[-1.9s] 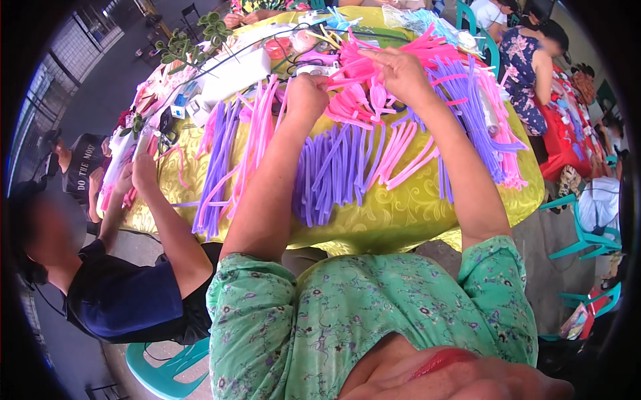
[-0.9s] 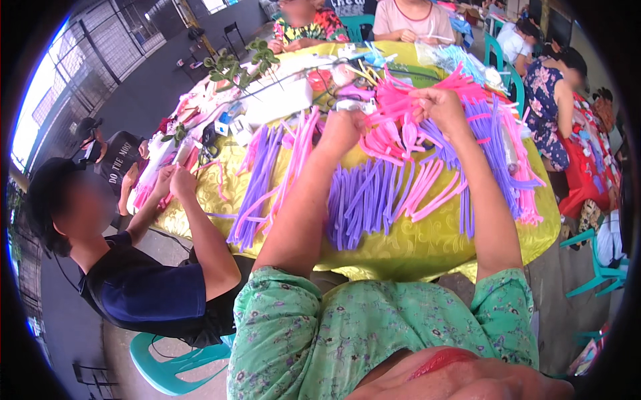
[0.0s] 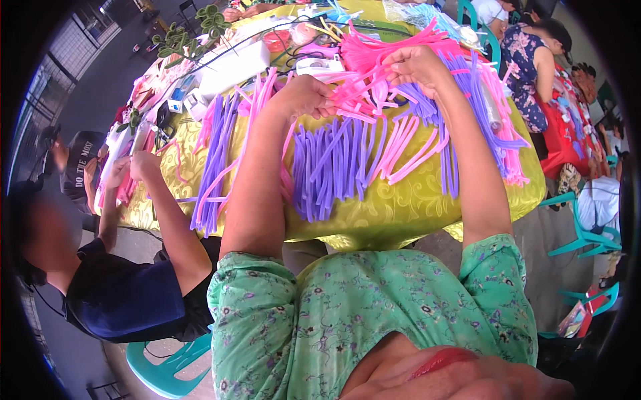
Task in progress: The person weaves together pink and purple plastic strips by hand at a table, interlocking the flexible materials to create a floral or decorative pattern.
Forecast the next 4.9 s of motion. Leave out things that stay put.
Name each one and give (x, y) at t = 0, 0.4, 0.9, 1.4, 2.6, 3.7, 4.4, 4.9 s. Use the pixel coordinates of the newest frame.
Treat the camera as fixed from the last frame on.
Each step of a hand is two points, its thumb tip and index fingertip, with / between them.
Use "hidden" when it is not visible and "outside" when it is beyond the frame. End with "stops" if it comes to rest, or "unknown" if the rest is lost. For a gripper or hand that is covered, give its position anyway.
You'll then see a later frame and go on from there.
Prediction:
bunch of hot pink pipe cleaners: (359, 82) (364, 75) (368, 70) (368, 72) (358, 66) (349, 62) (374, 86) (361, 87)
left hand: (332, 103)/(333, 104) (340, 98)/(338, 95) (339, 94)/(339, 93) (341, 100)/(339, 95) (323, 80)/(324, 80) (298, 60)/(307, 53) (371, 82)/(370, 81) (373, 93)/(373, 91)
right hand: (394, 67)/(386, 63) (398, 61)/(392, 57) (399, 53)/(390, 46) (400, 50)/(392, 46) (394, 49)/(389, 48) (391, 71)/(384, 68) (381, 94)/(387, 97) (419, 146)/(409, 142)

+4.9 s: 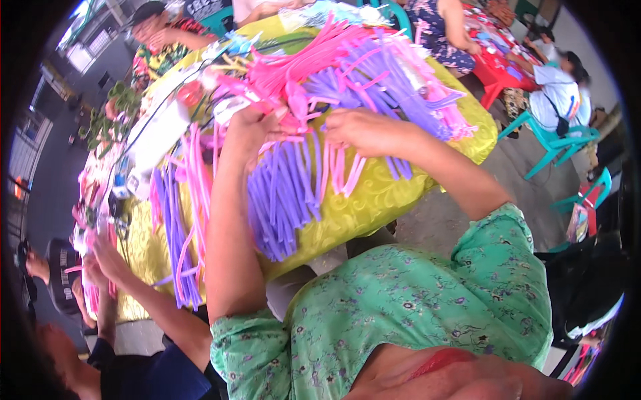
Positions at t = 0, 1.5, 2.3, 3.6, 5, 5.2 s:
bunch of hot pink pipe cleaners: (272, 113) (221, 88) (250, 81) (244, 71) (252, 83) (250, 87)
light pink pipe cleaner: (339, 155) (243, 103) (256, 114) (256, 103) (266, 113) (265, 118)
left hand: (286, 113)/(287, 111) (248, 110)/(243, 100) (250, 118)/(243, 101) (244, 112)/(238, 98) (256, 110)/(257, 95) (274, 114)/(265, 95)
right hand: (352, 144)/(340, 144) (270, 115)/(273, 107) (260, 120)/(270, 111) (280, 109)/(279, 106) (261, 107)/(264, 99) (260, 117)/(261, 109)

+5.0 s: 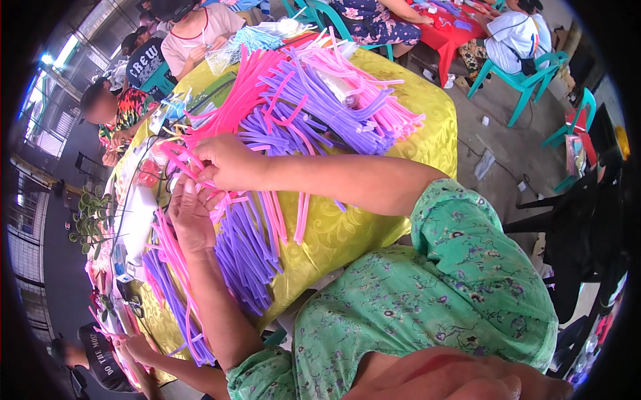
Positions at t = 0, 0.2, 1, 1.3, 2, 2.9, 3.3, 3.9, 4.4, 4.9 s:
bunch of hot pink pipe cleaners: (184, 162) (184, 167) (171, 170) (174, 151) (175, 140) (170, 152) (169, 154) (169, 152) (184, 117) (189, 107)
light pink pipe cleaner: (205, 186) (206, 190) (209, 187) (206, 177) (207, 181) (204, 176) (207, 176) (206, 176) (209, 171) (207, 169)
left hand: (195, 189)/(193, 170) (211, 185)/(200, 168) (219, 184)/(206, 165) (226, 186)/(212, 165) (218, 182)/(194, 171) (221, 179)/(227, 168) (225, 180)/(233, 174) (229, 184)/(231, 176) (222, 184)/(226, 178) (223, 180)/(227, 173)
right hand: (202, 179)/(201, 171) (205, 188)/(202, 180) (203, 180)/(195, 173) (204, 181)/(208, 174) (200, 175)/(206, 166) (202, 157)/(202, 154) (205, 158)/(205, 155) (208, 163)/(200, 153) (195, 155)/(188, 152) (195, 144)/(191, 143)

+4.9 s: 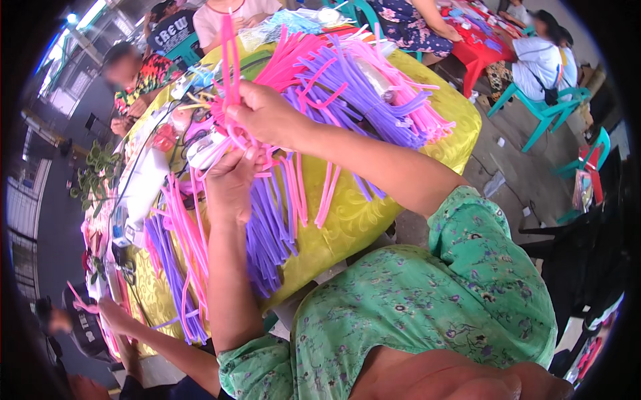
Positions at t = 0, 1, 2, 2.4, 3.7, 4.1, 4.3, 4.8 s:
bunch of hot pink pipe cleaners: (230, 70) (229, 95) (228, 95) (240, 82) (246, 80) (236, 85) (239, 84) (243, 82)
light pink pipe cleaner: (236, 136) (263, 144) (263, 137) (247, 131) (264, 134) (256, 142) stops
left hand: (252, 150)/(256, 144) (278, 147)/(287, 152) (281, 146)/(290, 155) (268, 141)/(278, 147) (281, 152)/(288, 161) (275, 155)/(282, 165) (269, 159)/(276, 169) (258, 163)/(263, 174)
right hand: (229, 108)/(225, 107) (235, 117)/(231, 116) (233, 113)/(229, 115) (238, 106)/(234, 106) (249, 101)/(245, 103) (242, 114)/(237, 122) (245, 115)/(241, 124) (244, 111)/(239, 118)

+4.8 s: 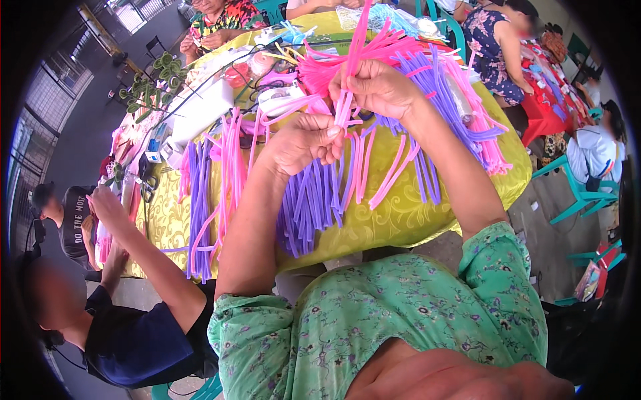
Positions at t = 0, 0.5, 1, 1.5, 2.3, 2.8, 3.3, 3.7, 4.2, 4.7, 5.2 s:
bunch of hot pink pipe cleaners: (356, 50) (356, 46) (351, 52) (334, 66) (331, 78) (332, 63) (324, 75) (317, 65) (304, 65) (343, 56) (339, 56)
light pink pipe cleaner: (344, 108) (343, 107) (342, 108) (337, 132) (336, 125) (335, 118) (343, 118) (333, 123) (334, 128) (338, 124) (336, 117)
light pink pipe cleaner: (392, 172) (392, 172) (392, 172) (392, 172) (384, 156) (363, 96) (339, 103) (316, 93) (310, 103) (320, 94) (330, 96)
left hand: (339, 128)/(339, 139) (342, 122)/(343, 135) (346, 110)/(351, 113) (341, 106)/(342, 109) (336, 97)/(338, 101) (339, 103)/(331, 101) (347, 111)/(341, 108) (338, 103)/(334, 106) (335, 104)/(335, 104) (337, 102)/(337, 103) (339, 107)/(323, 95)
right hand: (347, 76)/(339, 80) (346, 74)/(341, 77) (342, 81)/(335, 79) (336, 92)/(331, 97) (404, 143)/(403, 138) (402, 100)/(397, 97) (356, 101)/(354, 100) (352, 101)/(343, 95) (345, 100)/(338, 97) (331, 94)/(331, 89) (332, 88)/(334, 86)

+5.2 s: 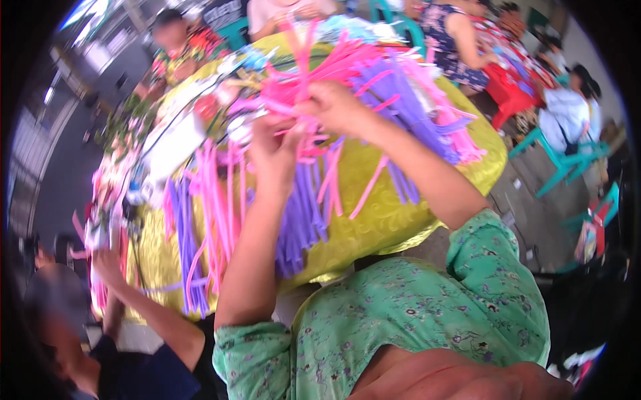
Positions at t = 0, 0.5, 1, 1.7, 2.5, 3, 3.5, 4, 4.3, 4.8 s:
bunch of hot pink pipe cleaners: (302, 75) (292, 79) (294, 83) (298, 76) (307, 70) (308, 75) (309, 70) (316, 73) (314, 70) (325, 76)
light pink pipe cleaner: (306, 135) (300, 138) (302, 149) (308, 152) (323, 144) (327, 143) (323, 138) (315, 139) (308, 134) (309, 133)
light pink pipe cleaner: (298, 116) (292, 119) (285, 123) (289, 122) (314, 122) (311, 131) (311, 124) (304, 126) (299, 123) (298, 121)
left hand: (308, 126)/(291, 115) (294, 128)/(294, 121) (293, 127)/(304, 122) (302, 126)/(311, 120) (322, 126)/(333, 125) (311, 120)/(333, 119) (316, 123)/(333, 123) (307, 118)/(322, 124) (300, 120)/(313, 131) (297, 134)/(298, 130)
right hand: (300, 108)/(301, 105) (293, 122)/(301, 119) (289, 121)/(294, 107) (289, 119)/(292, 114) (305, 111)/(303, 112) (310, 108)/(305, 105) (308, 102)/(307, 98) (308, 111)/(304, 108) (308, 112)/(304, 107) (305, 112)/(307, 112)

